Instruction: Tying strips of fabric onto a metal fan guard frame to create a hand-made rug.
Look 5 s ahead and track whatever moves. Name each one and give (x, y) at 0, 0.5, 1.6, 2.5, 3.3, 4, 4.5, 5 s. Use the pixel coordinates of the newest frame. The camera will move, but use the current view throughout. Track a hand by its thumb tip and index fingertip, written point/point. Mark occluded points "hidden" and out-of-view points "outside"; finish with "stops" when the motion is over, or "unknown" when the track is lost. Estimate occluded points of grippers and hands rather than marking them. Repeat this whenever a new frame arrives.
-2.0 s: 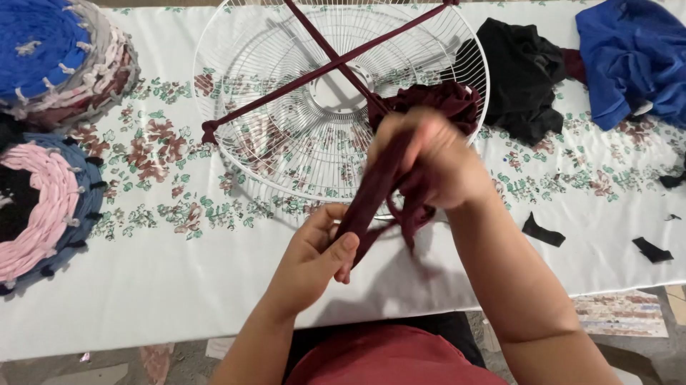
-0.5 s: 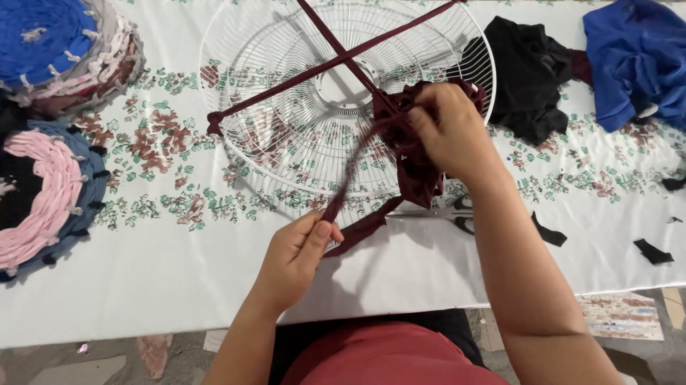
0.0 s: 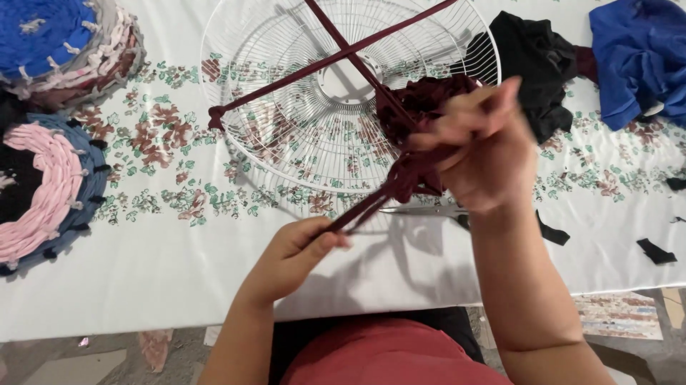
long maroon fabric strip: (381, 195) (361, 176) (370, 134) (409, 139) (406, 193) (351, 226) (346, 246) (349, 242)
left hand: (334, 238)/(348, 243) (300, 206)/(325, 206) (155, 177)/(163, 162) (313, 182)/(293, 187) (420, 231)/(410, 217) (371, 229)/(336, 169) (331, 215)/(333, 209) (354, 235)/(350, 235)
right hand: (515, 80)/(503, 131) (461, 82)/(438, 116) (635, 81)/(615, 102) (526, 45)/(500, 69) (429, 120)/(415, 92) (352, 202)/(346, 201) (342, 192)/(351, 195) (390, 200)/(374, 197)

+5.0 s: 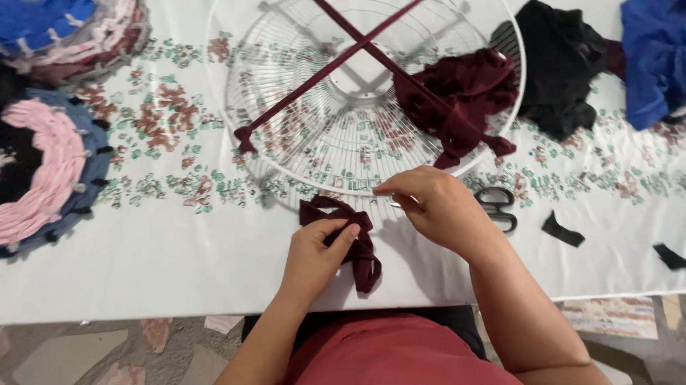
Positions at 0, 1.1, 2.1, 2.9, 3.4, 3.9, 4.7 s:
long maroon fabric strip: (354, 237) (352, 237) (353, 233) (358, 241) (364, 244) (365, 238) (347, 225)
crumpled heap of maroon fabric: (457, 96) (454, 84) (457, 75) stops
left hand: (359, 231)/(355, 230) (371, 241)/(370, 231) (376, 236)/(376, 234) (361, 214)/(364, 216) (369, 235)/(376, 235) (364, 219)/(370, 221) (350, 218)/(355, 226)
right hand: (399, 197)/(383, 192) (513, 20)/(512, 11) (450, 191)/(424, 181) (386, 200)/(374, 195) (384, 234)/(383, 229) (398, 186)/(387, 174) (388, 200)/(376, 185)

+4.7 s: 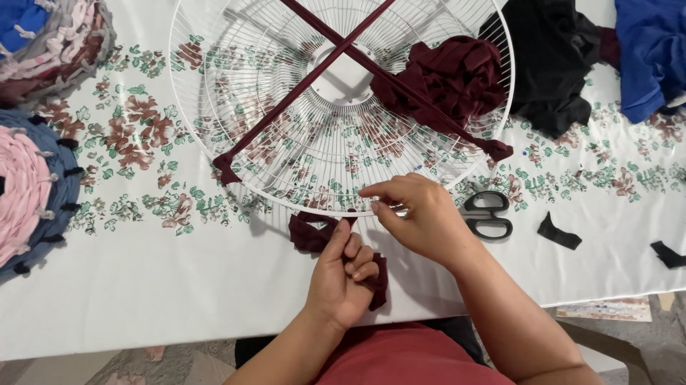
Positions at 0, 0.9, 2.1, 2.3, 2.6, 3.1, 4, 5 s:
long maroon fabric strip: (338, 233) (338, 237) (357, 252) (364, 249) (366, 249) (365, 247) (354, 234) (366, 249)
left hand: (341, 226)/(346, 234) (340, 229)/(346, 228) (358, 236)/(371, 229) (372, 236)/(382, 237) (374, 239)/(385, 240) (365, 236)/(379, 250) (379, 270)/(380, 268) (367, 218)/(362, 215)
right hand: (379, 208)/(366, 194) (354, 212)/(352, 210) (388, 258)/(388, 263) (400, 205)/(397, 203) (394, 211)/(399, 207) (382, 235)/(368, 215) (372, 221)/(363, 226) (389, 206)/(383, 203)

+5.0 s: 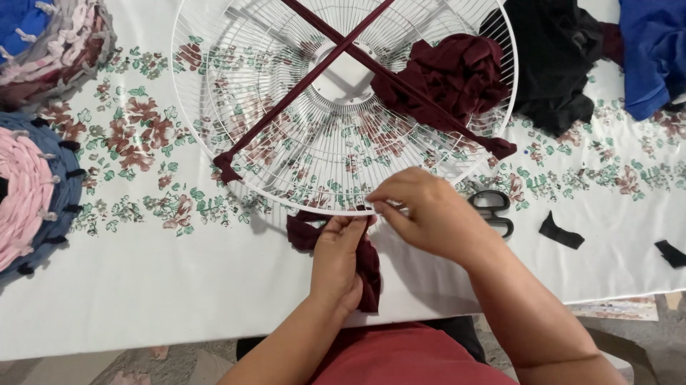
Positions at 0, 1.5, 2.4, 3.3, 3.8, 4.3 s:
long maroon fabric strip: (362, 248) (366, 242) (354, 240) (337, 232) (347, 242) (353, 231)
left hand: (363, 217)/(358, 215) (366, 232)/(372, 234) (370, 238)/(381, 237) (349, 233)/(344, 225) (346, 231)/(360, 215) (357, 263)/(361, 243)
right hand: (383, 206)/(377, 203) (392, 240)/(396, 239) (389, 221)/(361, 205) (357, 219)/(361, 220) (361, 209)/(353, 206) (377, 181)/(372, 181)

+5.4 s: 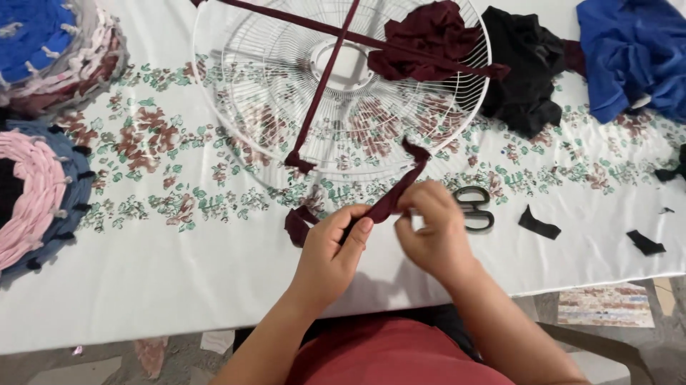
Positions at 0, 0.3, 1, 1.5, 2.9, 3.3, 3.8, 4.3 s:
white wire fan guard: (341, 67) (350, 65) (358, 79) (355, 82) (344, 96) stops
long maroon fabric strip: (384, 203) (416, 191) (440, 125) (404, 80) (363, 129) (368, 122) (379, 130) (362, 133)
left hand: (368, 223)/(380, 218) (405, 209)/(420, 191) (382, 169)/(404, 154) (324, 137)/(350, 120) (393, 248)/(407, 251) (357, 223)/(358, 200) (353, 220)/(367, 210) (371, 242)/(386, 192)
right hand: (404, 213)/(396, 209) (412, 162)/(392, 174) (401, 190)/(401, 174) (476, 159)/(449, 166) (387, 202)/(383, 209) (392, 189)/(385, 191) (408, 254)/(406, 237) (410, 269)/(396, 238)

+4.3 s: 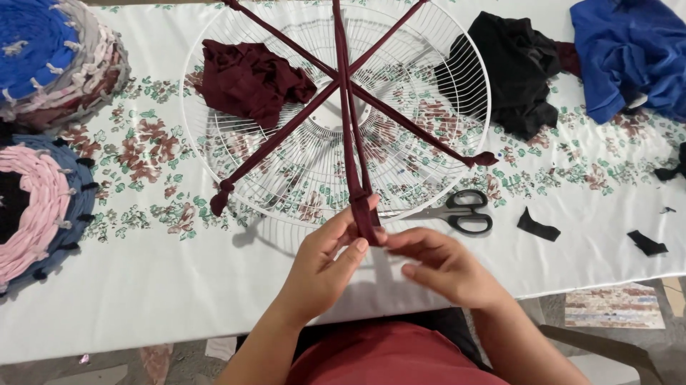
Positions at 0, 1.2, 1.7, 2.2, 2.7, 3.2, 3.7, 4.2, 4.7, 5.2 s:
long maroon fabric strip: (352, 144) (348, 152) (334, 151) (343, 157) (346, 155) (351, 157) (354, 157) (348, 154) (346, 138) (358, 110)
black-handled scissors: (447, 213) (477, 246) (422, 255) (440, 258) (451, 260) (439, 258) (433, 264) (434, 269) (418, 233) (425, 226)
left hand: (364, 250)/(376, 201) (355, 280)/(353, 222) (337, 282)/(335, 255) (348, 276)/(353, 234) (354, 277)/(356, 230) (350, 279)/(356, 217) (367, 258)/(373, 257) (367, 252)/(374, 248) (338, 226)/(356, 216) (385, 204)/(395, 185)
right hand: (406, 276)/(390, 245) (490, 276)/(484, 251) (441, 285)/(429, 252) (474, 295)/(456, 239) (492, 288)/(469, 238) (478, 280)/(455, 241) (463, 304)/(446, 267) (441, 298)/(461, 282) (440, 250)/(430, 232) (361, 158)/(370, 171)

